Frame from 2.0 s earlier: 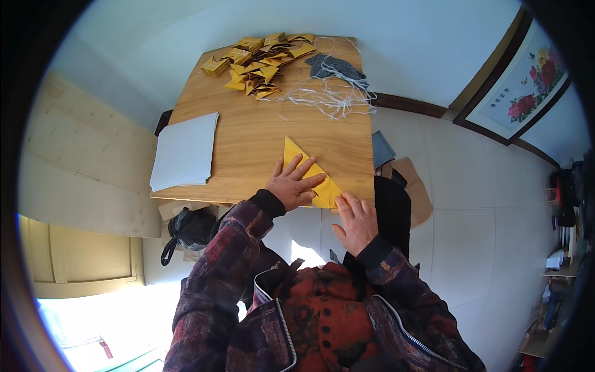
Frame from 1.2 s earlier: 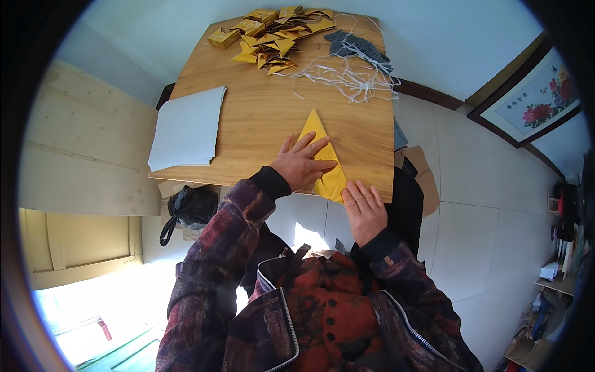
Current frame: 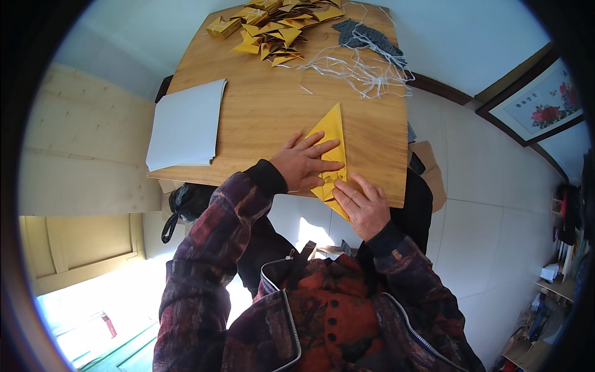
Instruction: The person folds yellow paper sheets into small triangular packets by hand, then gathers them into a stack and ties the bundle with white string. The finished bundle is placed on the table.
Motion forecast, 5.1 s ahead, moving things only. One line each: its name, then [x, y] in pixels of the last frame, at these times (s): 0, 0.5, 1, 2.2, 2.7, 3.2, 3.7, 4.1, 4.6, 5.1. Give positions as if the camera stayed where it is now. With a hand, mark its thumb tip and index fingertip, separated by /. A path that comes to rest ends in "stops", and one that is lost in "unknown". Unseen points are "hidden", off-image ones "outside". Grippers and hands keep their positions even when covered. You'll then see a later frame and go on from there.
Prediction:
right hand: [345, 204]/[339, 192] [347, 205]/[339, 193] [346, 204]/[340, 194] [345, 176]/[350, 178] [344, 178]/[352, 174] [344, 175]/[351, 172] [342, 175]/[350, 173] [324, 216]/[326, 180] [326, 212]/[326, 180] [333, 212]/[336, 179]

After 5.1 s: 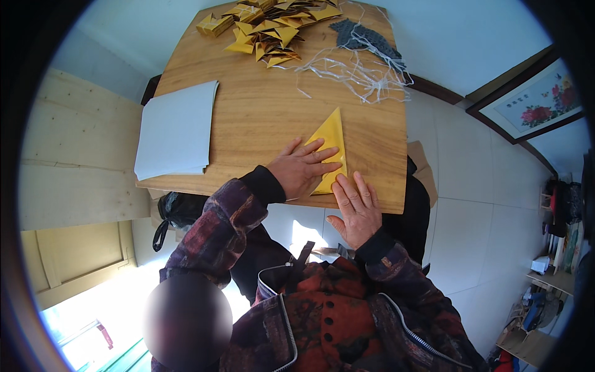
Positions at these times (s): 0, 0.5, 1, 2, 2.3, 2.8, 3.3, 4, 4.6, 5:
folded gold paper sheet: [326, 156] [328, 156] [325, 155] [328, 157] [326, 161] [327, 167] stops
left hand: [314, 178]/[337, 165] [316, 178]/[337, 165] [313, 177]/[334, 164] [327, 169]/[339, 154] [324, 173]/[338, 151] [327, 181]/[339, 156] [335, 182]/[343, 157] [337, 183]/[345, 157] [333, 184]/[344, 159] [329, 179]/[343, 156]
right hand: [332, 218]/[335, 186] [334, 218]/[334, 185] [323, 216]/[323, 183] [341, 230]/[339, 220] [346, 220]/[343, 205] [347, 205]/[344, 196] [345, 190]/[345, 200] [348, 200]/[360, 196] [334, 228]/[334, 196] [329, 226]/[319, 199]

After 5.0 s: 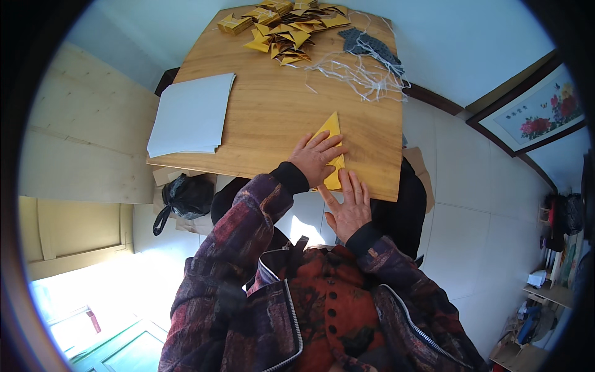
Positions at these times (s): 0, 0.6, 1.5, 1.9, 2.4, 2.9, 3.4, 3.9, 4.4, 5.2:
folded gold paper sheet: [330, 158] [336, 154] [350, 150] [347, 173] [332, 180] [312, 186] [332, 186] [337, 196] [352, 195] [344, 164]
left hand: [330, 169]/[344, 149] [338, 167]/[352, 146] [347, 163]/[361, 140] [347, 184]/[354, 159] [323, 200]/[326, 171] [316, 188]/[324, 183] [337, 220]/[341, 203] [329, 226]/[334, 217] [317, 166]/[322, 162] [333, 166]/[346, 142]
right hand: [328, 214]/[320, 186] [350, 204]/[356, 174] [328, 212]/[333, 180] [360, 207]/[365, 193] [356, 203]/[353, 189] [335, 226]/[335, 203] [339, 221]/[341, 222] [342, 222]/[335, 210] [350, 187]/[355, 176] [360, 184]/[355, 160]

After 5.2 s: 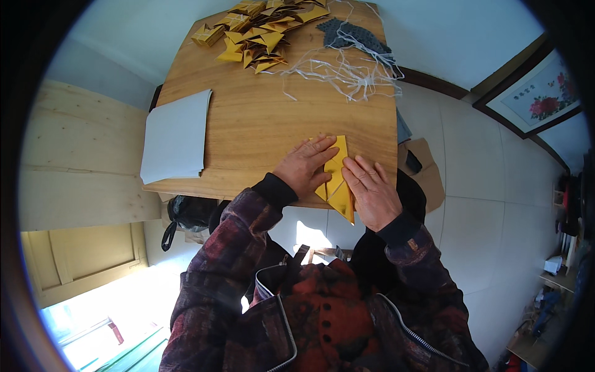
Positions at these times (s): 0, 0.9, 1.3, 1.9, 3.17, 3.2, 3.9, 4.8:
left hand: [324, 176]/[335, 149] [324, 182]/[336, 147] [327, 176]/[335, 148] [324, 189]/[336, 150] [319, 176]/[336, 152] [319, 176]/[336, 152] [325, 172]/[340, 155] [324, 169]/[343, 152]
right hand: [355, 193]/[346, 169] [339, 230]/[333, 192] [352, 209]/[335, 190] [351, 204]/[344, 195] [344, 164]/[351, 160] [344, 164]/[352, 159] [347, 161]/[353, 160] [352, 166]/[355, 161]

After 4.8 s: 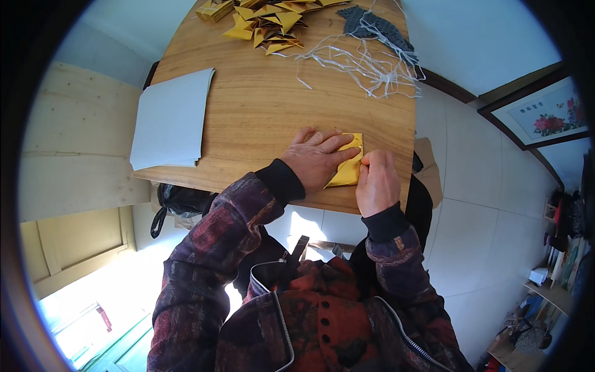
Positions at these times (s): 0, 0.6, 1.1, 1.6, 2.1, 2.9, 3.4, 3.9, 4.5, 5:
right hand: [364, 165]/[368, 161] [363, 166]/[369, 161] [367, 168]/[369, 163] [364, 168]/[369, 163] [366, 169]/[369, 164] [352, 190]/[360, 168] [333, 214]/[334, 178] [329, 218]/[340, 179] [333, 206]/[333, 185] [341, 215]/[341, 190]

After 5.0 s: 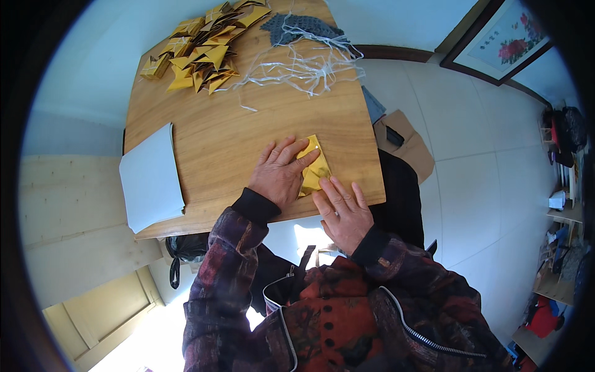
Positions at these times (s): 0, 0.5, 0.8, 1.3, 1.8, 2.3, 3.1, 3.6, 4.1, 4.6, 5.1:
folded gold paper sheet: [311, 166] [312, 164] [313, 165] [312, 165] [313, 165] [309, 162] [314, 191] [310, 231] [308, 237] [314, 239] [320, 229]
left hand: [299, 175]/[317, 151] [298, 171]/[317, 150] [299, 169]/[318, 149] [301, 170]/[320, 150] [303, 173]/[319, 151] [302, 166]/[315, 147] [305, 198]/[314, 176] [298, 249]/[292, 222] [294, 245]/[285, 222] [295, 245]/[289, 222] [297, 237]/[295, 220]
right hand: [326, 216]/[317, 194] [335, 185]/[335, 180] [335, 176]/[336, 181] [332, 185]/[343, 173] [317, 230]/[308, 186] [313, 224]/[309, 180] [342, 211]/[343, 191] [328, 231]/[320, 214] [327, 235]/[325, 226] [326, 233]/[335, 238] [332, 211]/[332, 211]

